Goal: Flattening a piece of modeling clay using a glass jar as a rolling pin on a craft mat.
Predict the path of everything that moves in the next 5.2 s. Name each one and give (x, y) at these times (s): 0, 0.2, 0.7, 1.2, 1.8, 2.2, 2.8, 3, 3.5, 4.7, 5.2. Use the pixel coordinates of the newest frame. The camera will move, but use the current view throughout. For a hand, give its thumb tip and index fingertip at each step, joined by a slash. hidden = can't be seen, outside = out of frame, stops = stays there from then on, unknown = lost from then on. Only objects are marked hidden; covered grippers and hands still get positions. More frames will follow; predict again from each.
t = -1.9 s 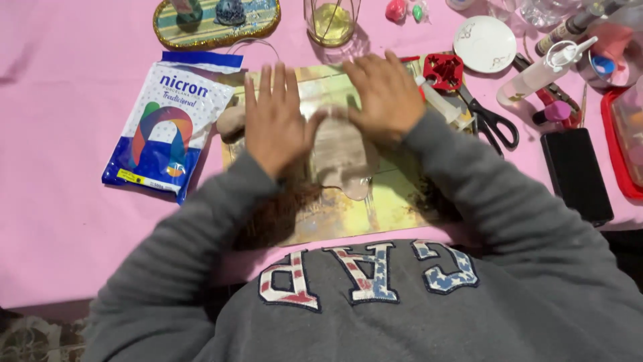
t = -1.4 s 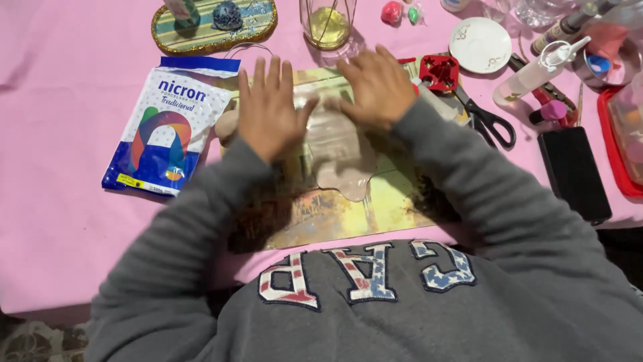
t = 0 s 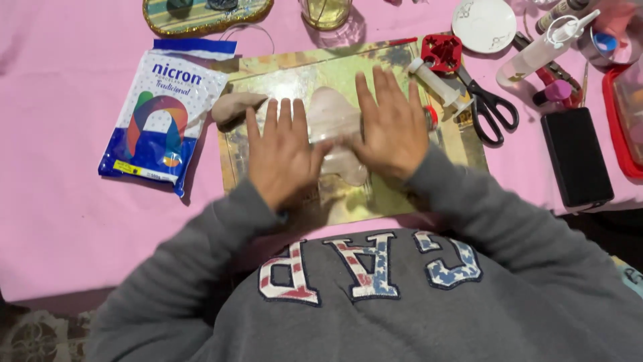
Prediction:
clear glass jar with red lid: (340, 144) (334, 132) (332, 126) (333, 130) (328, 113) (319, 93) (316, 80) (318, 84) (324, 95) (346, 151) (345, 140)
left hand: (329, 133)/(295, 95) (323, 102)/(294, 82) (320, 106)/(290, 74) (319, 112)/(291, 88) (314, 88)/(287, 98) (311, 66)/(286, 61) (298, 34)/(286, 45) (299, 42)/(289, 44) (306, 71)/(288, 60) (239, 106)/(215, 88) (335, 156)/(302, 111)
right hand: (335, 130)/(359, 69) (326, 100)/(353, 52) (325, 104)/(350, 50) (325, 118)/(361, 100) (320, 99)/(359, 89) (309, 71)/(338, 51) (308, 34)/(343, 38) (309, 42)/(344, 44) (312, 73)/(333, 43) (366, 175)/(352, 115) (351, 159)/(368, 95)

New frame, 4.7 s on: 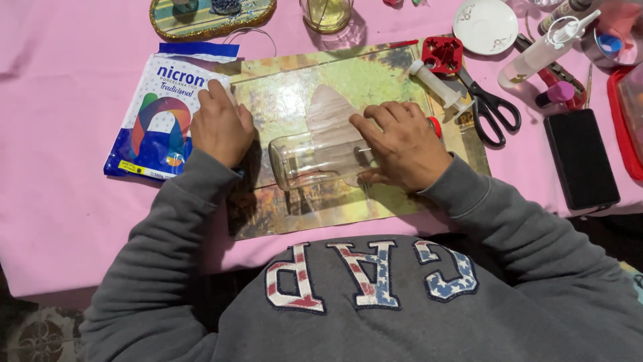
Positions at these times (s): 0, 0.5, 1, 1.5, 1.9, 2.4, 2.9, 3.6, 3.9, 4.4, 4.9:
clear glass jar with red lid: (347, 153) (345, 141) (337, 128) (330, 113) (328, 104) (334, 121) (329, 118) (324, 104) (328, 106) (323, 92) (317, 81)
lump of beige clay: (229, 113) (224, 96) stops
left hand: (242, 109)/(219, 91) (335, 157)/(302, 113) (323, 130)/(294, 91) (313, 89)/(290, 65) (314, 80)/(285, 57) (322, 104)/(293, 85) (316, 95)/(292, 78) (309, 74)/(290, 95) (315, 82)/(289, 65) (306, 52)/(288, 65) (300, 34)/(282, 24)
right hand: (366, 176)/(352, 117) (350, 160)/(368, 97) (346, 125)/(355, 86) (329, 77)/(342, 53) (326, 66)/(338, 60) (335, 86)/(362, 98) (329, 81)/(366, 98) (321, 64)/(364, 88) (322, 73)/(356, 83) (323, 40)/(348, 46) unknown

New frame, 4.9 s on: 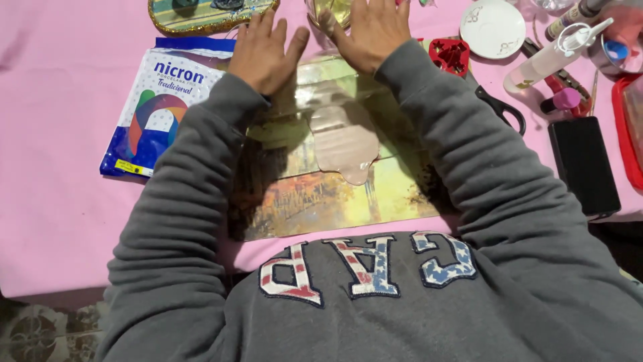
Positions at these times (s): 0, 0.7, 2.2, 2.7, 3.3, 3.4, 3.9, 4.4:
clear glass jar with red lid: (321, 82) (330, 99) (421, 87) stops
flat sheet of beige clay: (343, 133) (343, 133) (343, 133) (348, 131) (349, 131) (350, 131) (352, 134) (365, 160)
left hand: (306, 35)/(287, 22) (318, 84)/(293, 49) (318, 84)/(327, 80) (322, 79)/(329, 82) (331, 85)/(332, 86) (335, 91)/(333, 92) (338, 100)/(323, 101) (357, 143)/(358, 140)

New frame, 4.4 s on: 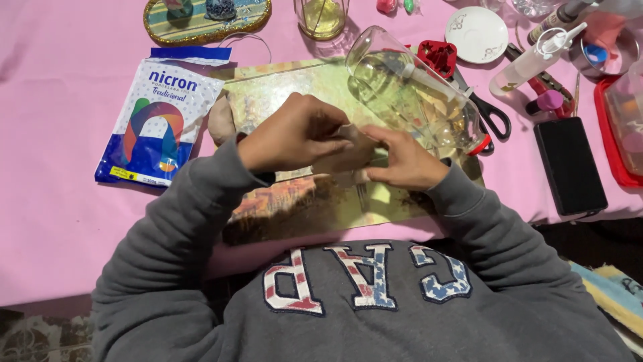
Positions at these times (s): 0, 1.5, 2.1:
flat sheet of beige clay: (344, 153) (309, 251) (302, 294)
left hand: (344, 143)/(344, 140) (316, 222)/(302, 200) (315, 211)/(304, 208)
right hand: (358, 172)/(352, 137) (330, 212)/(337, 196) (334, 199)/(335, 200)

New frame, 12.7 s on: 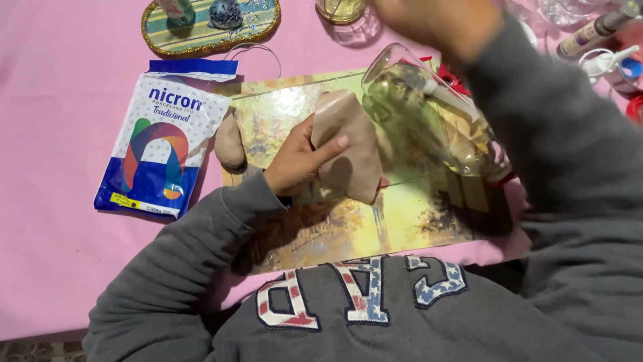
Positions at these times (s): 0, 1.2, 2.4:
flat sheet of beige clay: (348, 147) (352, 153) (355, 159)
left hand: (347, 136)/(348, 109) (335, 97)/(333, 81) (334, 117)/(341, 115)
right hand: (367, 30)/outside (385, 170)/(392, 148) (397, 207)/(397, 195)

